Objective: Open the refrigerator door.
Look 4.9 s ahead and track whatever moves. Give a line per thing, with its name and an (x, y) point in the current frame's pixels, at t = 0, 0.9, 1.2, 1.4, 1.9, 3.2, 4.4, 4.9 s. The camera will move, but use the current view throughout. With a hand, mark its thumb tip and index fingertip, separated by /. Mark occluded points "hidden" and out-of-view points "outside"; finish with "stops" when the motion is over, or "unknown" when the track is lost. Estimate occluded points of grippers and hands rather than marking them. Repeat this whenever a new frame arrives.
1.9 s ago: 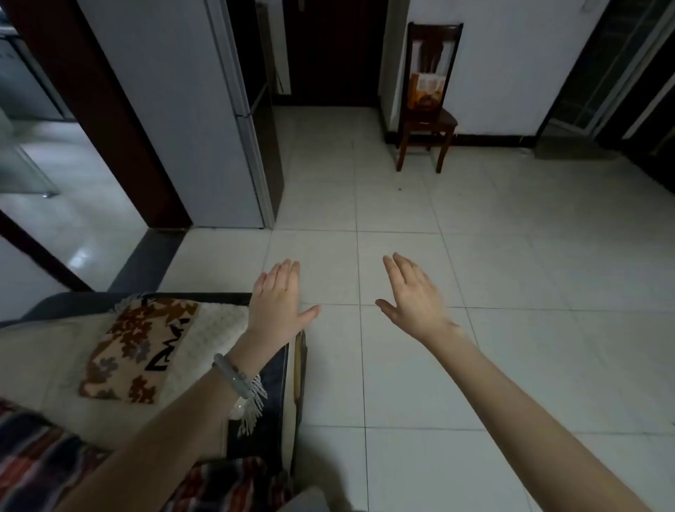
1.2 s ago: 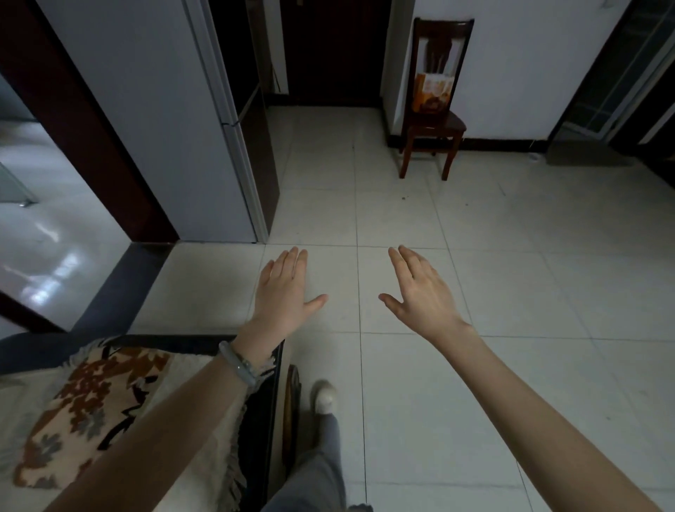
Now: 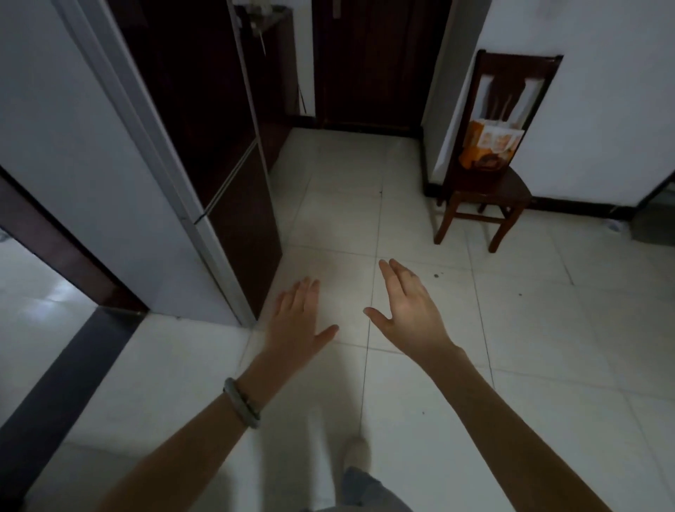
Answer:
maroon upper refrigerator door with white inner racks: (185, 95) (185, 95) (185, 95) (185, 95) (185, 95) (151, 23) (257, 25) (313, 28)
left hand: (339, 322)/(313, 278) (339, 176)/(320, 150) (326, 156)/(307, 130) (310, 152)/(288, 127) (264, 143)/(237, 133) (141, 97)/(120, 103) (343, 100)/(322, 78) (381, 88)/(376, 65)
right hand: (367, 307)/(385, 261) (354, 168)/(361, 142) (335, 145)/(339, 121) (319, 141)/(319, 118) (272, 131)/(258, 110) (189, 100)/(151, 54) (345, 93)/(328, 46) (384, 73)/(389, 32)

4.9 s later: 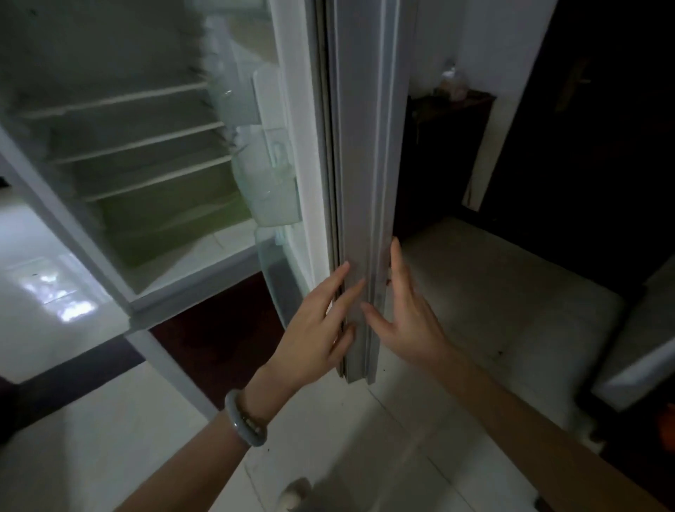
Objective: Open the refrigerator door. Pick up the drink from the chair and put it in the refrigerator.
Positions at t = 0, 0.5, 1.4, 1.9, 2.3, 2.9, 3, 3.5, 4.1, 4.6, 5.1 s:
maroon upper refrigerator door with white inner racks: (337, 169) (372, 152) (382, 136) stops
left hand: (352, 321)/(357, 279) (377, 289)/(366, 261) (377, 269)/(375, 250) (392, 255)/(386, 234) (390, 255)/(385, 236) (428, 241)/(426, 225) (449, 241)/(447, 226) (591, 301)/(593, 284) outside outside outside
right hand: (359, 302)/(393, 237) (445, 263)/(481, 213) (406, 292)/(400, 257) (422, 265)/(415, 236) (419, 266)/(414, 237) (450, 245)/(464, 225) (474, 252)/(494, 233) (620, 341)/(673, 325) outside outside outside

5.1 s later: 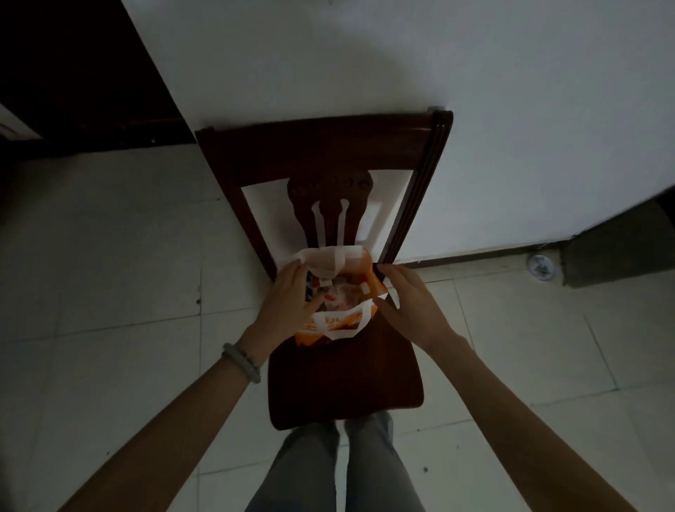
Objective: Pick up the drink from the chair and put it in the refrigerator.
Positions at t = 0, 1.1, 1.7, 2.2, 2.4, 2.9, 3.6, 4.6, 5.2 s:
blue Pepsi can: (312, 285) (306, 279) (270, 275) (118, 463) outside outside hidden hidden hidden
white-capped water bottle: (340, 295) (335, 302) (315, 283) (214, 347) outside outside hidden hidden hidden
left hand: (323, 294)/(309, 261) (312, 295)/(293, 278) (286, 290)/(246, 265) (167, 433)/(59, 445) outside unknown
right hand: (375, 295)/(376, 265) (351, 300)/(346, 287) (312, 282)/(315, 276) (197, 357)/(201, 332) outside unknown

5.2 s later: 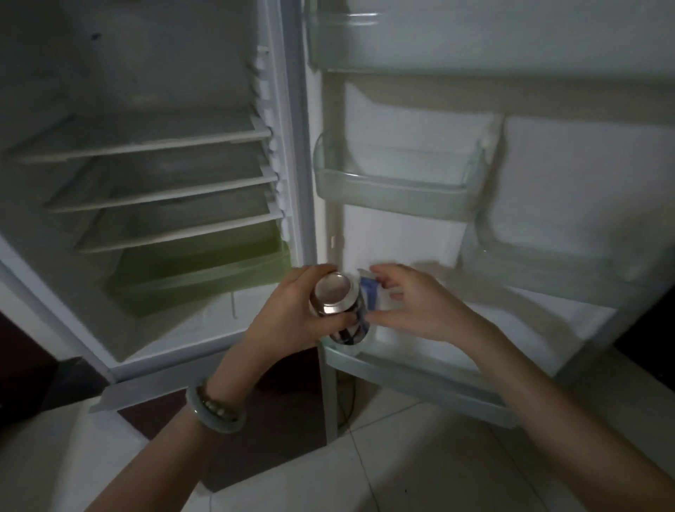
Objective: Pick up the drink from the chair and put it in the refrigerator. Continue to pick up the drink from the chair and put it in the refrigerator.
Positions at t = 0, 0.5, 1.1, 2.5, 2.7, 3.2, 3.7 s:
blue Pepsi can: (341, 307) (538, 217) (536, 197) hidden hidden hidden hidden
left hand: (353, 318)/(340, 269) (577, 228)/(546, 152) (572, 174)/(530, 148) outside unknown
right hand: (363, 317)/(367, 266) (534, 244)/(564, 180) (616, 266)/(652, 207) outside unknown

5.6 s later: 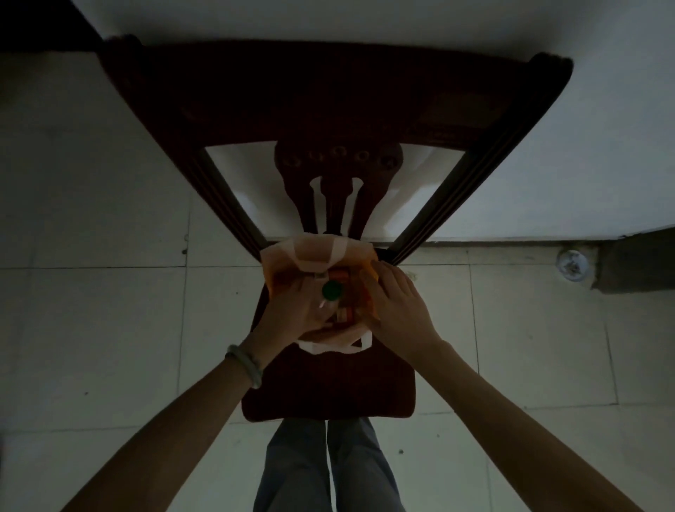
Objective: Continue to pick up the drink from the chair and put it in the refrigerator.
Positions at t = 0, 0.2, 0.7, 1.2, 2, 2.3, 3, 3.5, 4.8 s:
green-capped water bottle: (330, 297) (305, 295) (191, 348) (200, 369) (165, 399) (81, 492) hidden hidden hidden
red-capped water bottle: hidden (329, 321) (329, 321) (321, 323) (302, 318) (238, 357) hidden hidden hidden
left hand: (339, 306)/(321, 286) (317, 310)/(298, 278) (230, 360)/(171, 334) (232, 370)/(181, 359) (211, 396)/(148, 381) (142, 475)/(49, 469) unknown
right hand: (360, 308)/(363, 269) (363, 315)/(363, 278) (326, 313)/(324, 294) (321, 312)/(318, 285) (289, 310)/(298, 297) (238, 362)/(227, 314) unknown

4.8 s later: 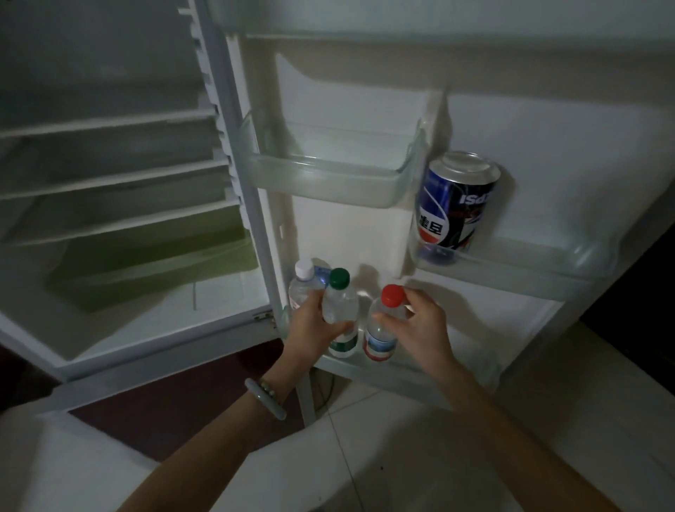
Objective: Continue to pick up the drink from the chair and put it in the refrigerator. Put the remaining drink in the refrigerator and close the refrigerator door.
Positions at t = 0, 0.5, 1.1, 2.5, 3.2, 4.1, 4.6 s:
green-capped water bottle: (341, 315) (348, 309) (345, 301) hidden hidden hidden hidden
left hand: (354, 324)/(335, 298) (360, 322)/(346, 300) (372, 345)/(354, 297) unknown
right hand: (372, 315)/(384, 296) (373, 302)/(385, 296) (401, 341)/(434, 314) unknown

